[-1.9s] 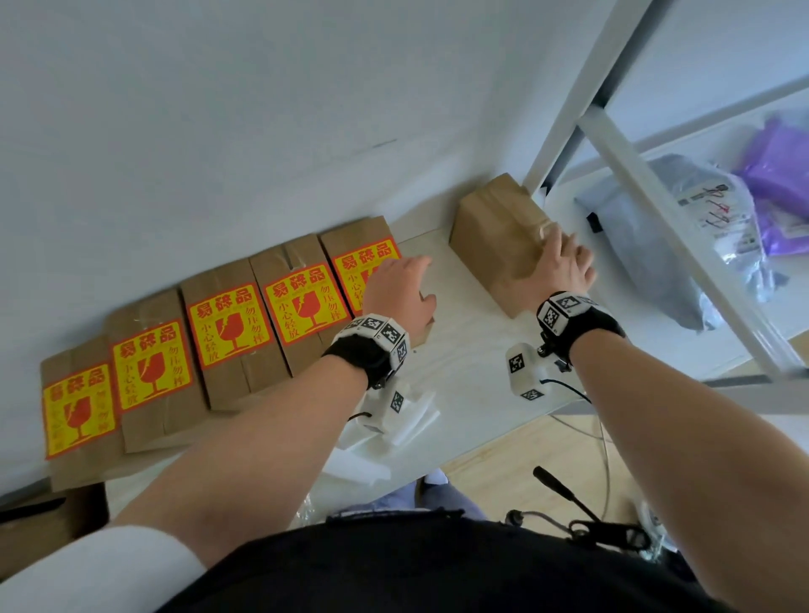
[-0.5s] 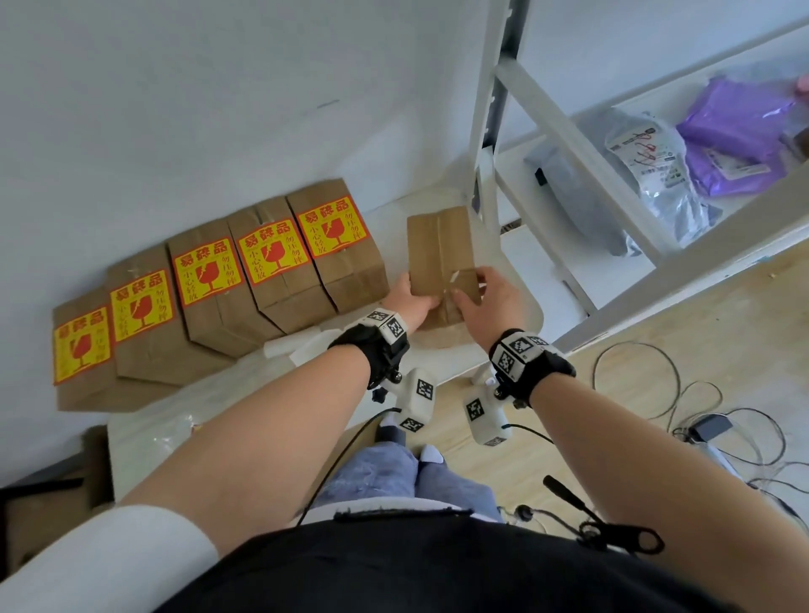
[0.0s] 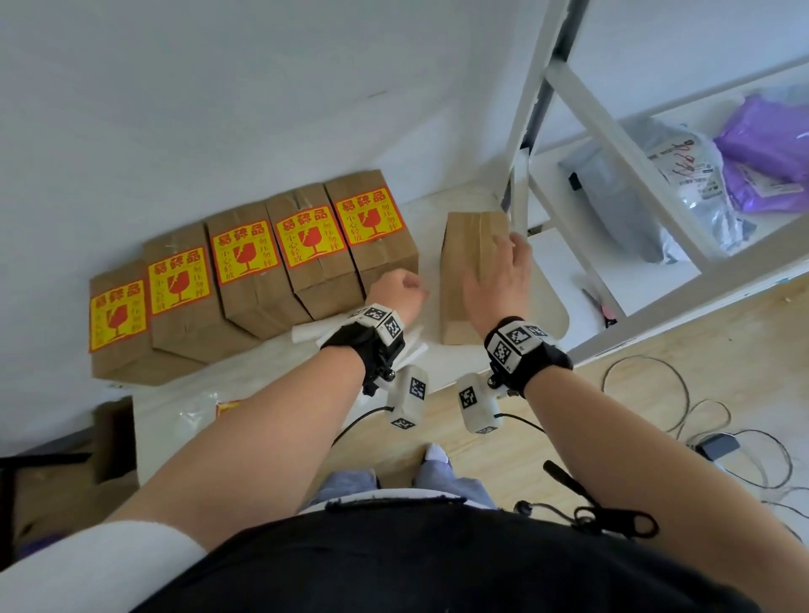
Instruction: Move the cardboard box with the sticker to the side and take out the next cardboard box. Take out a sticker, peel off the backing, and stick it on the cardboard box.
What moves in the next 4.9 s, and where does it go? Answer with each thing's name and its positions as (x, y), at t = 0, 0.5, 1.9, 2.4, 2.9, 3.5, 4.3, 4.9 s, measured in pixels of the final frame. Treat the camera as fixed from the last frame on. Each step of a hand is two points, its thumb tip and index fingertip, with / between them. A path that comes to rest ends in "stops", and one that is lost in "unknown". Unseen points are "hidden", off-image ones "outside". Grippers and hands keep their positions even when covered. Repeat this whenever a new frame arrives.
yellow and red fragile sticker: (229, 407) (229, 407) (228, 343) (305, 286) (433, 213) (352, 241) (491, 205) (478, 206)
clear plastic bag: (202, 412) (202, 412) (239, 321) (299, 273) (285, 254) (256, 269) (266, 259) (266, 259)
left hand: (422, 289)/(421, 282) (226, 362)/(213, 357) (200, 340)/(189, 343) (272, 264)/(276, 267) (248, 254)/(239, 264) (283, 220)/(253, 178) (449, 209)/(447, 214) (467, 187)/(472, 196)
right hand: (469, 271)/(493, 240) (285, 329)/(287, 325) (322, 312)/(298, 309) (351, 264)/(358, 276) (460, 231)/(449, 239) (398, 242)/(396, 238) (518, 213)/(527, 200) (475, 191)/(466, 192)

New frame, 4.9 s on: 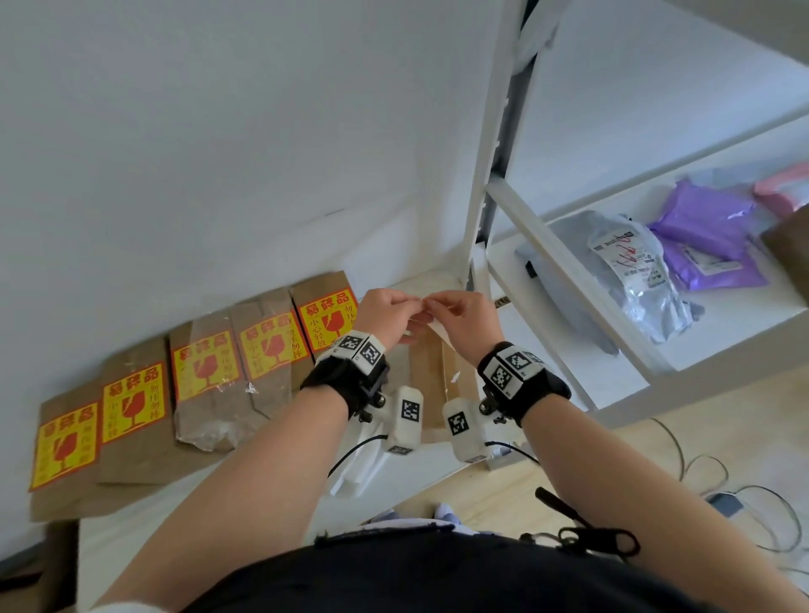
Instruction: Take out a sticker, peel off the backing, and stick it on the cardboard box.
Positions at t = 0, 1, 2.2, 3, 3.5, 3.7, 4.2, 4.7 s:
yellow and red fragile sticker: (430, 324) (432, 332) (406, 347) (401, 346) (406, 352) (402, 349) (408, 341) (415, 348)
left hand: (421, 300)/(427, 307) (423, 297)/(426, 305) (406, 298)/(411, 314) (402, 303)/(408, 308) (407, 302)/(415, 315) (411, 295)/(414, 310) (417, 303)/(417, 307) (420, 314)/(420, 312)
right hand: (429, 302)/(421, 302) (430, 294)/(422, 305) (424, 303)/(413, 315) (418, 310)/(407, 321) (415, 306)/(413, 315) (419, 304)/(410, 314) (429, 304)/(420, 311) (430, 308)/(421, 316)

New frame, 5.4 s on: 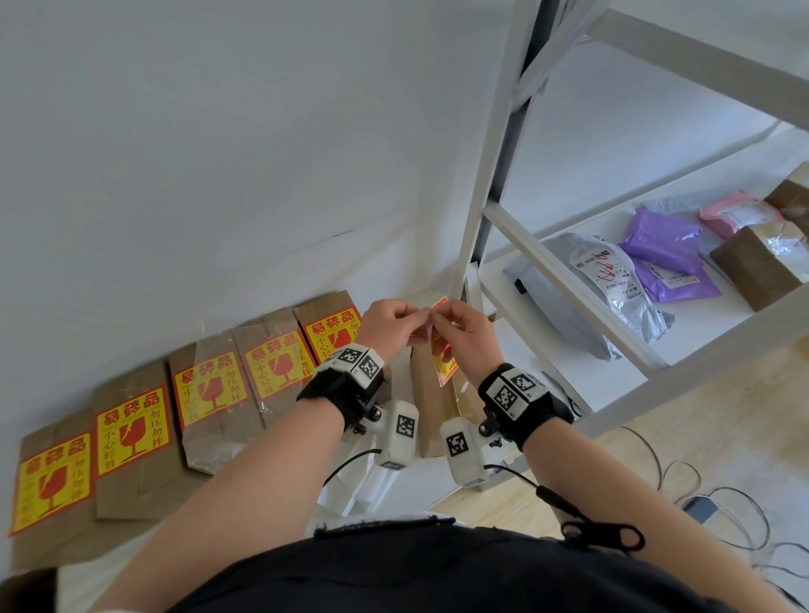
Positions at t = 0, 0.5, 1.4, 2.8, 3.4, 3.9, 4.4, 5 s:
yellow and red fragile sticker: (444, 346) (450, 338) (449, 334) (456, 334) (449, 288) (452, 292) (446, 317) (460, 330)
left hand: (427, 312)/(427, 325) (439, 319)/(433, 316) (432, 311)/(434, 305) (448, 309)/(442, 308) (436, 309)/(436, 308) (436, 314)/(439, 308) (440, 316)/(439, 315) (385, 318)/(388, 323)
right hand: (435, 315)/(430, 325) (445, 311)/(441, 318) (443, 313)/(434, 314) (452, 303)/(440, 305) (445, 308)/(432, 304) (446, 307)/(436, 305) (447, 309)/(437, 315) (496, 324)/(483, 324)

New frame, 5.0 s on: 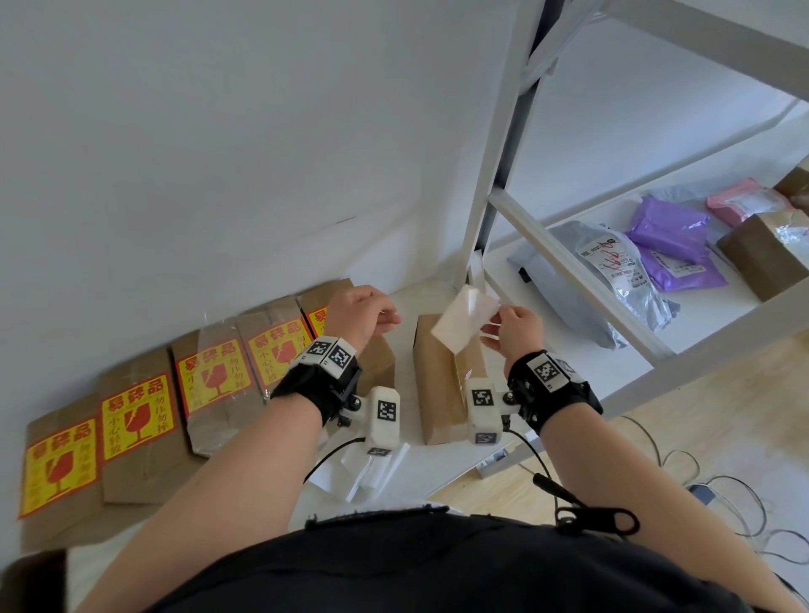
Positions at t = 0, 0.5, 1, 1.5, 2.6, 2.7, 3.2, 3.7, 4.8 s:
yellow and red fragile sticker: (464, 319) (430, 336) (451, 342) (464, 333) (456, 344) (454, 343) (458, 354) (457, 356) (452, 358)
white sticker backing paper: hidden hidden (398, 355) (378, 405) hidden hidden hidden hidden hidden
left hand: (389, 305)/(392, 311) (407, 308)/(399, 313) (362, 352)/(366, 343) (385, 364)/(388, 369) (438, 338)/(443, 332) (436, 339)/(440, 327) (434, 358)/(421, 338) (430, 349)/(430, 353) (425, 351)/(426, 358)
right hand: (501, 312)/(487, 312) (432, 309)/(424, 316) (482, 337)/(475, 338) (499, 320)/(486, 319) (481, 341)/(482, 352) (482, 342)/(483, 353) (479, 348)/(479, 359) (484, 344)/(485, 356) (478, 356)/(482, 366)

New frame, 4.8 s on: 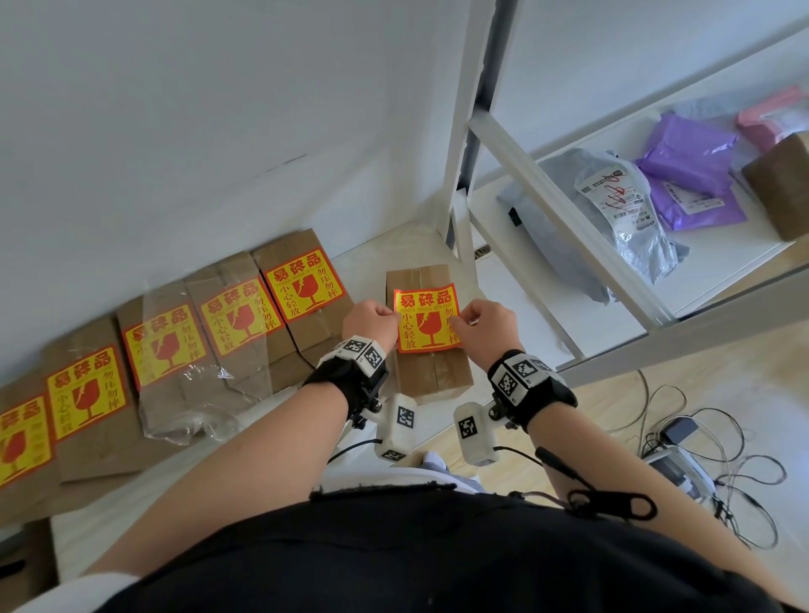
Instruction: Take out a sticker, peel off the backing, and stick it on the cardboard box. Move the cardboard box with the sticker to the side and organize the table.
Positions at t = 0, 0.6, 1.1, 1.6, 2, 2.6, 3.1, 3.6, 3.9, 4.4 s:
brown cardboard box: (427, 332) (427, 332) (434, 321) (433, 324) (426, 318) (377, 263) (365, 264) stops
yellow and red fragile sticker: (427, 319) (424, 319) (438, 307) (437, 311) (429, 306) (378, 250) (362, 251) stops
clear plastic bag: (204, 359) (204, 359) (204, 359) (204, 359) (204, 359) (204, 359) (204, 359) (203, 347) (250, 358) (447, 288)
left hand: (397, 311)/(397, 320) (394, 310)/(386, 316) (397, 318)/(387, 289) (434, 322)/(402, 284) (427, 318)/(387, 282) (369, 289)/(338, 259) (338, 278)/(338, 259) (204, 355)/(135, 359) (211, 356)/(174, 358) (372, 300)/(372, 286)
right hand: (455, 316)/(459, 327) (448, 310)/(460, 322) (445, 317)/(473, 309) (455, 315)/(468, 282) (457, 306)/(463, 297) (405, 261)/(404, 259) (388, 260)/(389, 254) (295, 289)/(296, 269) (273, 334)/(286, 302) (465, 300)/(480, 265)

